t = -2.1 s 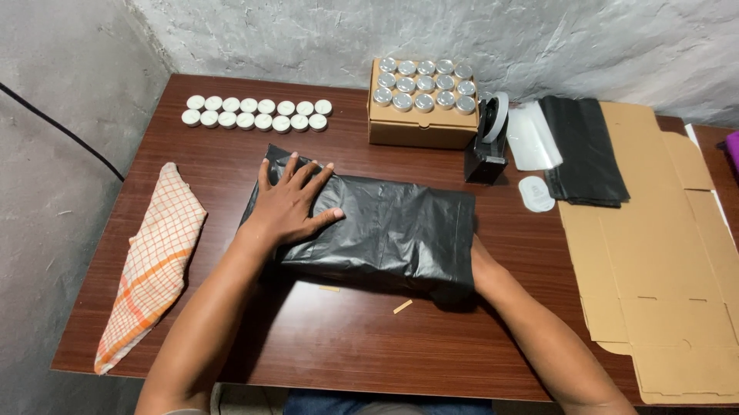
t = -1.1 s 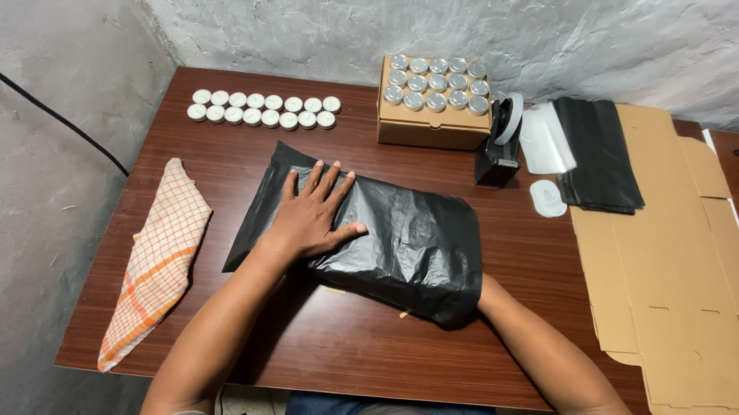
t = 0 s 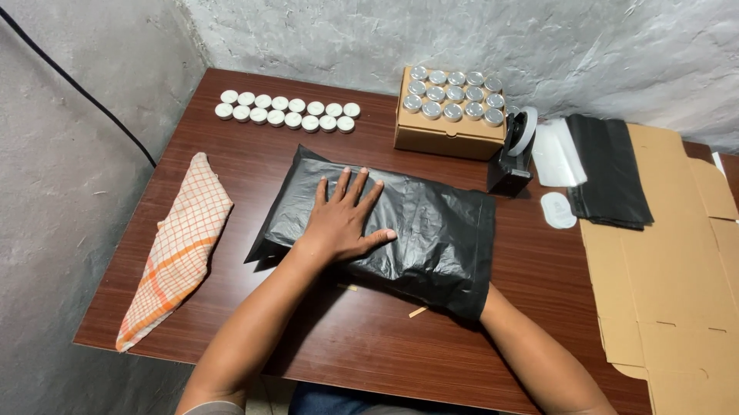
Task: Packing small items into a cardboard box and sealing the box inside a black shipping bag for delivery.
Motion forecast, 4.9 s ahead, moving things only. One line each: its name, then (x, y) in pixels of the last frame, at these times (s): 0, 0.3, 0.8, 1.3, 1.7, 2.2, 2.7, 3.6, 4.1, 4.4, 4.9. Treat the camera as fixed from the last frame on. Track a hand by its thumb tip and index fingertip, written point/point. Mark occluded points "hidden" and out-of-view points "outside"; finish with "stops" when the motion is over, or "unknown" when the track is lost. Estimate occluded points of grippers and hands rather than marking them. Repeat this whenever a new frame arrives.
black plastic shipping bag parcel: (379, 232) (377, 232) (374, 231) (374, 231) (373, 230) (375, 231) (390, 239) (416, 269) (418, 259) (413, 261) (422, 243)
left hand: (394, 234)/(380, 184) (394, 234)/(379, 185) (395, 236)/(381, 186) (393, 240)/(378, 188) (375, 218)/(368, 179) (360, 202)/(352, 168) (355, 216)/(332, 177) (402, 285)/(359, 239) (408, 264)/(380, 257) (399, 250)/(380, 255) (406, 243)/(390, 224)
right hand: (446, 273)/(443, 265) (444, 273)/(442, 265) (448, 275)/(445, 266) (452, 272)/(449, 263) (455, 273)/(452, 263) (443, 267)/(438, 255) (507, 283)/(482, 260) (454, 279)/(456, 260) (449, 269)/(455, 276) (447, 268)/(452, 269) (472, 272)/(479, 242)

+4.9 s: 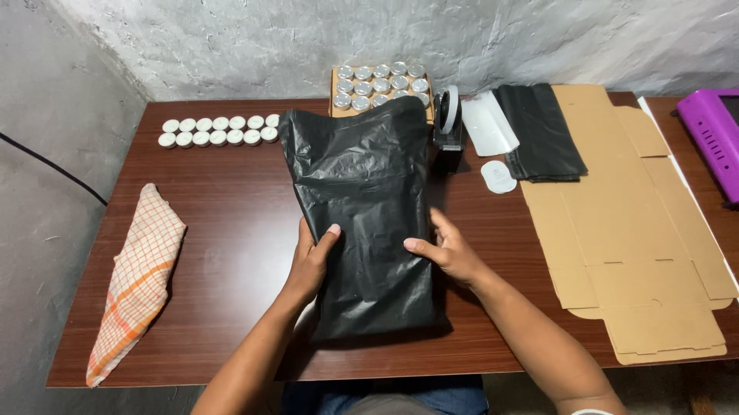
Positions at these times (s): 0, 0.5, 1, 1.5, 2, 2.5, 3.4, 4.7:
black plastic shipping bag parcel: (366, 225) (370, 197) (377, 203) (380, 234) (385, 243) (383, 247) (389, 263) (385, 271)
left hand: (341, 226)/(330, 212) (348, 238)/(335, 207) (349, 245)/(323, 195) (353, 259)/(287, 185) (356, 270)/(295, 182) (324, 253)/(294, 230) (309, 254)/(285, 208) (321, 263)/(316, 241)
right hand: (421, 245)/(425, 216) (418, 259)/(438, 181) (420, 261)/(421, 207) (424, 277)/(426, 222) (424, 282)/(418, 251) (452, 236)/(462, 224) (468, 242)/(467, 194) (448, 232)/(440, 212)

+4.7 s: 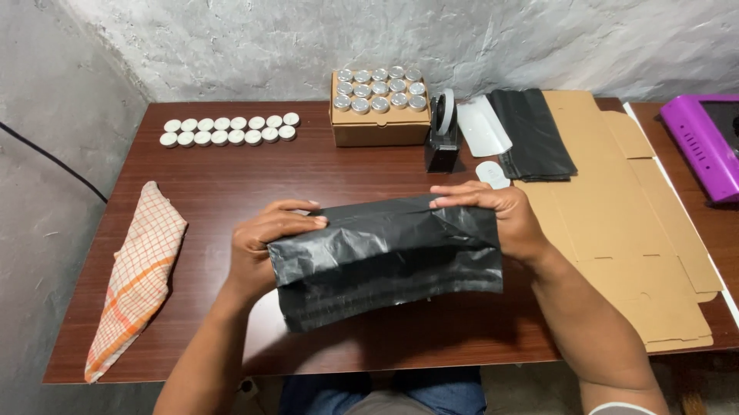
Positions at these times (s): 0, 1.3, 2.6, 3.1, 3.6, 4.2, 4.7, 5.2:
black plastic shipping bag parcel: (387, 259) (376, 219) (378, 243) (381, 242) (380, 245) (378, 247) (387, 258) (379, 253)
left hand: (325, 251)/(321, 230) (308, 202)/(307, 216) (348, 282)/(353, 211) (344, 281)/(334, 205) (336, 283)/(308, 214) (334, 283)/(307, 216) (344, 297)/(332, 227) (338, 282)/(355, 277)
right hand: (446, 223)/(439, 203) (454, 175)/(458, 189) (420, 266)/(396, 201) (431, 266)/(411, 194) (438, 261)/(438, 187) (420, 253)/(428, 192) (434, 274)/(446, 206) (440, 287)/(422, 283)

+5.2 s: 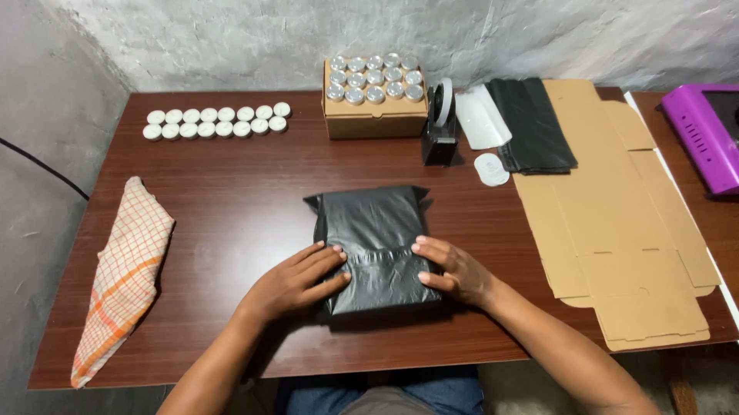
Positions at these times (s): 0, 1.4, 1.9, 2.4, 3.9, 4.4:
black plastic shipping bag parcel: (373, 251) (379, 270) (378, 271) (380, 275) (372, 244) (372, 236)
left hand: (330, 282)/(349, 276) (346, 222)/(349, 195) (299, 324)/(324, 296) (331, 317)/(334, 318) (316, 255)/(316, 267) (317, 246)/(301, 223)
right hand: (436, 285)/(417, 282) (388, 224)/(383, 184) (456, 285)/(432, 266) (441, 306)/(429, 305) (427, 250)/(425, 255) (429, 255)/(420, 250)

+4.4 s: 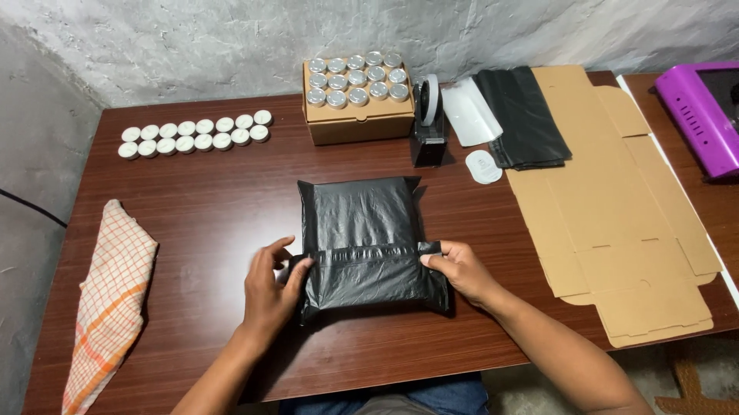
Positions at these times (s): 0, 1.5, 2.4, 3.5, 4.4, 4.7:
strip of clear tape: hidden hidden hidden (434, 141) (436, 166) (418, 189)
left hand: (309, 260)/(290, 238) (326, 315)/(352, 277) (330, 320)/(353, 278) (336, 321)/(353, 277) stops
right hand: (426, 261)/(416, 256) (424, 238)/(407, 223) (432, 130)/(437, 135) (434, 143)/(439, 141) (446, 165)/(444, 159) (428, 184)/(427, 175)

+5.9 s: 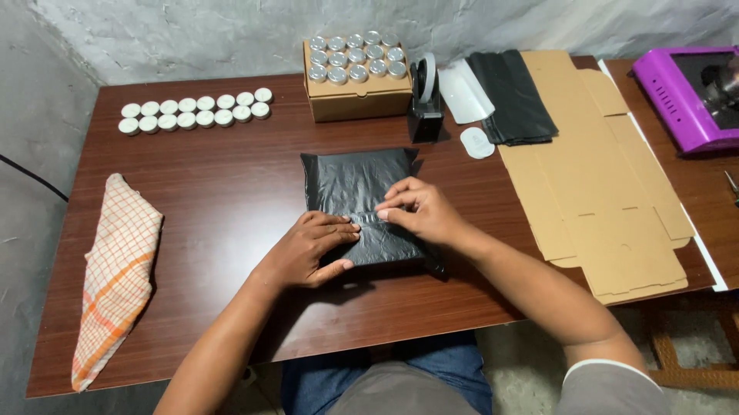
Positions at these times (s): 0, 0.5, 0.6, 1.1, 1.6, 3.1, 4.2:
black plastic shipping bag parcel: (366, 210) (364, 209) (365, 209) (365, 210) (367, 209) (371, 210) (384, 245)
left hand: (354, 265)/(358, 241) (354, 263)/(357, 241) (353, 264)/(358, 242) (354, 264)/(357, 244) (355, 263)/(357, 245) (346, 278)/(330, 218) (320, 265)/(317, 239)
right hand: (381, 216)/(379, 204) (369, 212)/(366, 204) (369, 213)/(365, 205) (371, 211)/(370, 198) (373, 247)/(364, 214) (398, 276)/(423, 201) (447, 240)/(468, 266)

